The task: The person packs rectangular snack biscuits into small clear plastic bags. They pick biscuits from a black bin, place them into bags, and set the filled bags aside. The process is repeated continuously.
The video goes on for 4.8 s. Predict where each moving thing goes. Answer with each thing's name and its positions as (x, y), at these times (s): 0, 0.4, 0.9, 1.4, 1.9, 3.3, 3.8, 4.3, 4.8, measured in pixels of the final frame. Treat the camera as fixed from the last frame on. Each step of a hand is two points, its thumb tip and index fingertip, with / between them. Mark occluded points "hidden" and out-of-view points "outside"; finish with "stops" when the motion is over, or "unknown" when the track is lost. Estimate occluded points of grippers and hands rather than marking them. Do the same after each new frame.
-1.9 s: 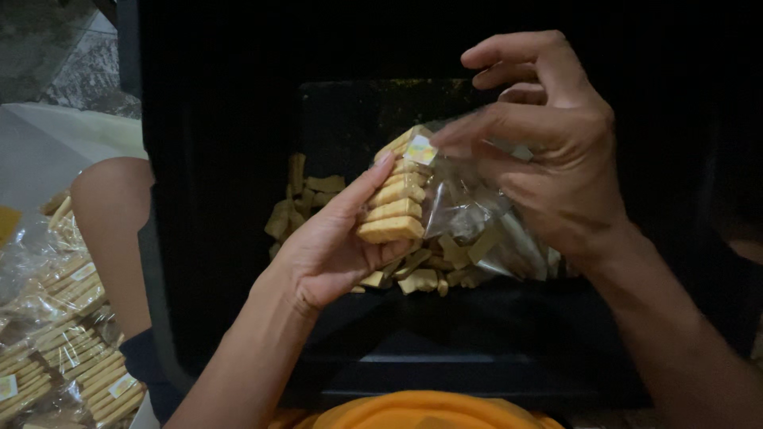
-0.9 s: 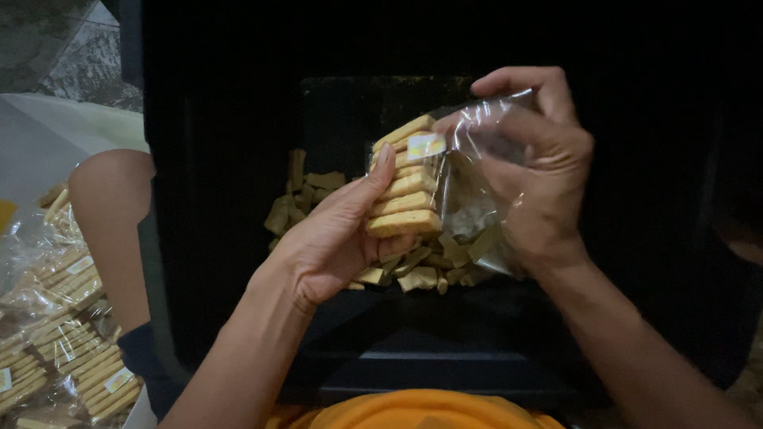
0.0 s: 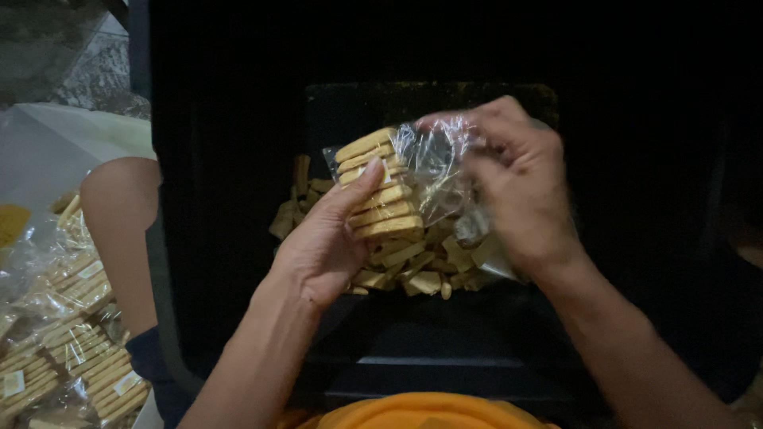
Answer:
clear plastic bag of biscuits: (399, 181) (405, 165) (251, 202) hidden hidden hidden hidden hidden hidden
small clear plastic bag: hidden hidden hidden hidden (491, 235) (408, 230) (389, 231) (382, 227) (351, 346)
left hand: (375, 171)/(391, 176) (379, 197)/(381, 190) (206, 174)/(231, 179) (88, 147)/(98, 134) (388, 162)/(401, 152) (405, 172)/(398, 191) (378, 167)/(371, 199) (332, 177)/(358, 221) (299, 275)/(287, 379)
right hand: (456, 150)/(427, 132) (423, 150)/(434, 185) (411, 136)/(410, 140) (474, 247)/(475, 232) (494, 241)/(504, 232) (419, 166)/(407, 187) (421, 198)/(417, 208) (427, 197)/(398, 207) (412, 275)/(422, 330)

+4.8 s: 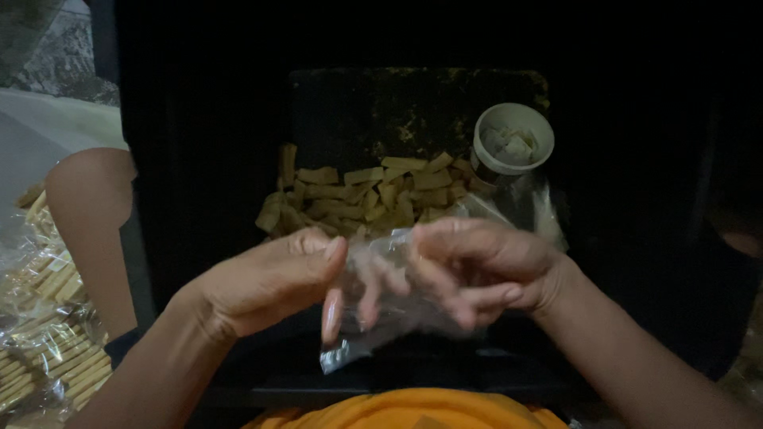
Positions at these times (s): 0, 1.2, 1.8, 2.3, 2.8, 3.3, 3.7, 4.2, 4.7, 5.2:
small clear plastic bag: (381, 296) (278, 148) (321, 131) (337, 128) (300, 93) (305, 105) (367, 94) (398, 110) (326, 105) (332, 110)
rectangular biscuit: hidden hidden (320, 159) (345, 162) (283, 134) (284, 153) (346, 137) (356, 147) (300, 146) (306, 149)
rectangular biscuit: hidden hidden hidden hidden hidden hidden (373, 91) (354, 127) (297, 133) (304, 137)
left hand: (338, 235)/(327, 325) (254, 157)/(269, 130) (281, 134)/(325, 124) (326, 145)/(351, 142) (251, 132)/(262, 120) (251, 146)/(269, 142) (310, 116)/(334, 122) (331, 121)/(353, 131) (268, 132)/(281, 133) (277, 133)/(292, 137)
right hand: (429, 238)/(440, 281) (375, 193)/(370, 185) (333, 178)/(323, 149) (346, 154)/(335, 122) (385, 157)/(369, 133) (370, 176)/(365, 163) (391, 103)/(407, 86) (370, 139)/(365, 122) (424, 231)/(426, 228) (435, 194)/(425, 181)

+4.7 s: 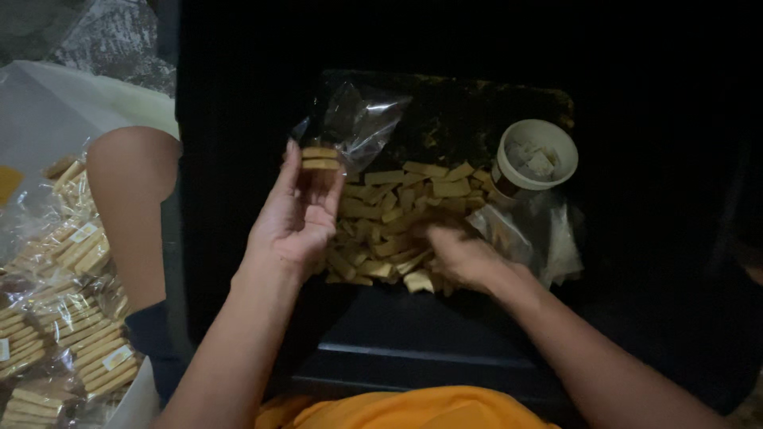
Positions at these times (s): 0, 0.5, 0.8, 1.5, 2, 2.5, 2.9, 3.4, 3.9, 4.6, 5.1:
small clear plastic bag: (348, 129) (353, 134) (355, 130) (333, 129) (389, 130) (410, 152) (400, 150) (331, 114) (339, 119) (424, 122) (398, 128)
rectangular biscuit: (320, 164) (325, 167) (328, 166) (307, 166) (365, 168) (374, 187) (364, 190) (308, 156) (317, 166) (393, 180) (373, 182)
rectangular biscuit: (318, 153) (325, 156) (328, 155) (305, 155) (365, 156) (375, 175) (364, 176) (304, 144) (315, 153) (390, 167) (374, 169)
rectangular biscuit: hidden (421, 222) (435, 161) (381, 207) (422, 131) (379, 163) (368, 162) (294, 132) (306, 143) (384, 150) (376, 156)
rectangular biscuit: hidden hidden hidden hidden hidden hidden hidden hidden hidden (386, 133) (371, 137)
left hand: (292, 150)/(303, 151) (300, 152)/(312, 155) (304, 150)/(318, 153) (283, 151)/(295, 154) (340, 148)/(357, 150) (366, 167)/(388, 172) (358, 168)/(370, 177) (278, 131)/(293, 137) (287, 148)/(298, 150) (374, 147)/(392, 143) (369, 140)/(381, 139)
right hand: (429, 251)/(431, 248) (443, 220)/(435, 205) (464, 161)/(450, 153) (406, 215)/(398, 203) (442, 144)/(447, 122) (411, 161)/(396, 153) (404, 156)/(382, 145) (427, 184)/(416, 176) (378, 222)/(367, 188) (418, 124)/(412, 116) (410, 134)/(406, 125)

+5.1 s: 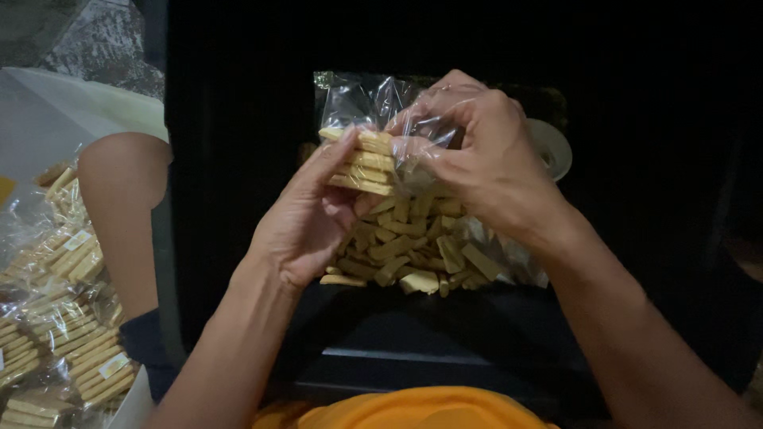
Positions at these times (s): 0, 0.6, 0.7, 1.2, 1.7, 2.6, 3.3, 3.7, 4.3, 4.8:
small clear plastic bag: (384, 131) (366, 135) (336, 124) (312, 105) (319, 101) (419, 125) (331, 97) (338, 104) (405, 140) (315, 97)
rectangular biscuit: (360, 185) (340, 186) (312, 178) (298, 177) (302, 173) (389, 195) (311, 177) (317, 179) (381, 204) (296, 174)
rectangular biscuit: (361, 173) (340, 174) (311, 167) (295, 164) (300, 159) (389, 181) (306, 163) (313, 165) (380, 189) (292, 160)
rectangular biscuit: (362, 160) (338, 161) (309, 153) (292, 148) (297, 144) (388, 164) (301, 148) (310, 152) (379, 173) (286, 145)
rectangular biscuit: (356, 141) (332, 147) (297, 142) (284, 134) (290, 128) (389, 144) (294, 131) (303, 137) (378, 156) (279, 128)
broken biscuit piece: hidden (431, 136) (475, 148) hidden hidden hidden hidden hidden hidden hidden
rectangular biscuit: hidden hidden hidden hidden hidden (385, 120) (289, 114) (299, 120) (371, 138) (275, 112)
rectangular biscuit: hidden hidden hidden hidden hidden hidden hidden (419, 129) (367, 120) (259, 97)
left hand: (355, 144)/(368, 142) (328, 145)/(342, 151) (285, 141)/(302, 142) (256, 140)/(278, 141) (257, 129)/(279, 130) (360, 129)/(388, 118) (250, 114)/(288, 115) (263, 120)/(295, 123) (352, 124)/(384, 127) (237, 102)/(266, 101)
right hand: (395, 138)/(391, 128) (443, 133)/(441, 140) (493, 131)/(491, 123) (396, 226)/(388, 210) (391, 226)/(401, 220) (434, 79)/(408, 64) (359, 198)/(365, 188) (444, 149)/(434, 133) (396, 118)/(380, 100) (389, 152)/(378, 146)

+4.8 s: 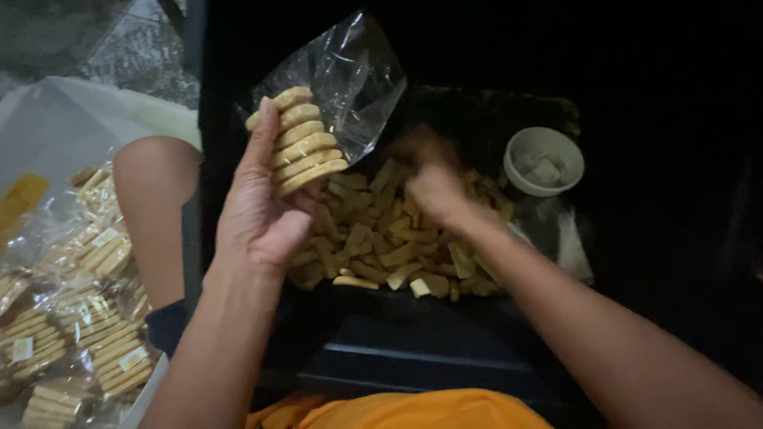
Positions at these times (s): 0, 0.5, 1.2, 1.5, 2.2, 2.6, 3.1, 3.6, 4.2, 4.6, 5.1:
small clear plastic bag: (331, 105) (345, 129) (415, 128) (453, 153) (434, 144) (415, 142) (309, 65) (355, 89) (367, 111) (358, 113) (393, 131)
rectangular biscuit: (312, 176) (327, 199) (393, 195) (424, 215) (409, 202) (392, 200) (314, 136) (357, 159) (366, 179) (356, 174) (381, 195)
rectangular biscuit: (309, 163) (323, 187) (390, 182) (423, 201) (408, 188) (391, 187) (304, 122) (348, 147) (357, 169) (350, 165) (376, 183)
rectangular biscuit: (304, 149) (319, 173) (387, 167) (421, 185) (412, 173) (391, 173) (291, 103) (337, 131) (350, 154) (342, 151) (372, 167)
rectangular biscuit: (298, 133) (315, 159) (385, 152) (423, 169) (412, 156) (390, 157) (283, 81) (328, 115) (340, 141) (335, 136) (367, 153)
rectangular biscuit: (294, 118) (311, 143) (384, 136) (419, 150) (408, 140) (383, 140) (280, 49) (325, 90) (336, 120) (329, 119) (364, 135)
rectangular biscuit: (280, 105) (301, 132) (374, 120) (416, 131) (406, 121) (380, 117) (245, 28) (305, 74) (322, 106) (315, 105) (353, 117)
rectangular biscuit: hidden hidden (509, 98) (434, 111) (409, 100) (377, 99) (212, 17) (287, 65) (308, 98) (301, 101) (340, 107)
rectangular biscuit: hidden hidden hidden hidden hidden hidden hidden hidden hidden (470, 166) (488, 101)
left hand: (260, 108)/(286, 108) (282, 135)/(303, 135) (360, 124)/(383, 132) (404, 134)/(425, 141) (418, 130)/(428, 133) (391, 140)/(397, 133) (241, 59)/(263, 50) (294, 84)/(333, 79) (314, 112)/(347, 107) (302, 113)/(339, 110) (351, 129)/(374, 140)
right hand: (400, 158)/(389, 152) (414, 213)/(407, 199) (525, 98)/(538, 65) (470, 127)/(477, 97) (452, 124)/(454, 121) (426, 111)/(419, 117) (383, 180)/(383, 174) (358, 212)/(364, 206) (382, 189)/(380, 175) (465, 171)/(464, 165) (515, 110)/(507, 84)

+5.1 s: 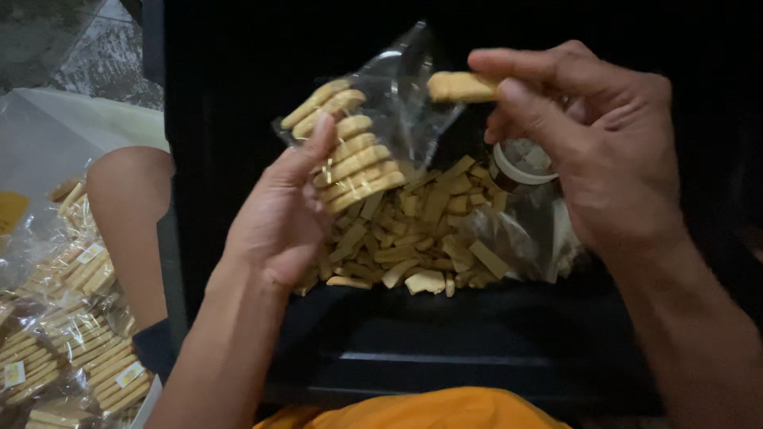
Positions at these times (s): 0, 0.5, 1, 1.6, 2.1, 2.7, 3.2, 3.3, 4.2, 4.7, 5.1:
small clear plastic bag: (372, 125) (418, 150) (399, 156) (436, 210) (430, 220) (358, 189) (367, 199) (369, 199) (358, 204) (370, 206) (373, 207)
rectangular biscuit: (365, 192) (394, 217) (368, 216) (391, 257) (388, 262) (331, 244) (339, 249) (342, 250) (333, 255) (344, 256) (346, 257)
rectangular biscuit: (359, 180) (392, 202) (366, 201) (396, 244) (395, 249) (333, 231) (338, 236) (341, 236) (332, 243) (343, 243) (345, 245)
rectangular biscuit: (353, 164) (389, 185) (366, 184) (403, 229) (405, 236) (334, 216) (338, 223) (341, 223) (331, 230) (343, 229) (344, 231)
rectangular biscuit: (347, 150) (387, 167) (367, 168) (412, 214) (414, 222) (337, 201) (339, 209) (343, 210) (331, 216) (343, 217) (344, 219)
rectangular biscuit: (342, 131) (387, 147) (355, 146) (394, 184) (419, 208) (337, 188) (341, 197) (343, 197) (332, 204) (344, 204) (346, 206)
rectangular biscuit: (328, 113) (379, 124) (366, 115) (425, 163) (423, 171) (338, 160) (342, 170) (344, 171) (331, 178) (344, 180) (347, 182)
rectangular biscuit: (314, 104) (367, 113) (357, 98) (423, 149) (432, 159) (335, 151) (339, 163) (342, 163) (329, 171) (342, 171) (345, 173)
rectangular biscuit: (466, 87) (444, 129) (413, 134) (441, 184) (415, 184) (338, 173) (341, 182) (344, 183) (332, 191) (344, 191) (347, 193)
small white label: hidden hidden hidden hidden hidden hidden (536, 145) (542, 142) hidden hidden (519, 142)
left hand: (326, 126)/(354, 135) (372, 134)/(406, 143) (392, 148)/(393, 129) (416, 185)/(437, 182) (414, 194)/(427, 188) (308, 162)/(337, 172) (314, 174)/(342, 179) (316, 176)/(342, 180) (303, 184)/(332, 187) (317, 184)/(345, 187) (321, 184)/(348, 188)
right hand: (496, 94)/(486, 68) (469, 140)/(484, 133) (437, 137)/(440, 131) (459, 188)/(392, 145) (442, 186)/(409, 155) (547, 137)/(542, 130) (547, 137)/(542, 129) (552, 131)/(550, 123) (519, 158)/(520, 154) (521, 149)/(521, 137) (536, 138)/(534, 134)

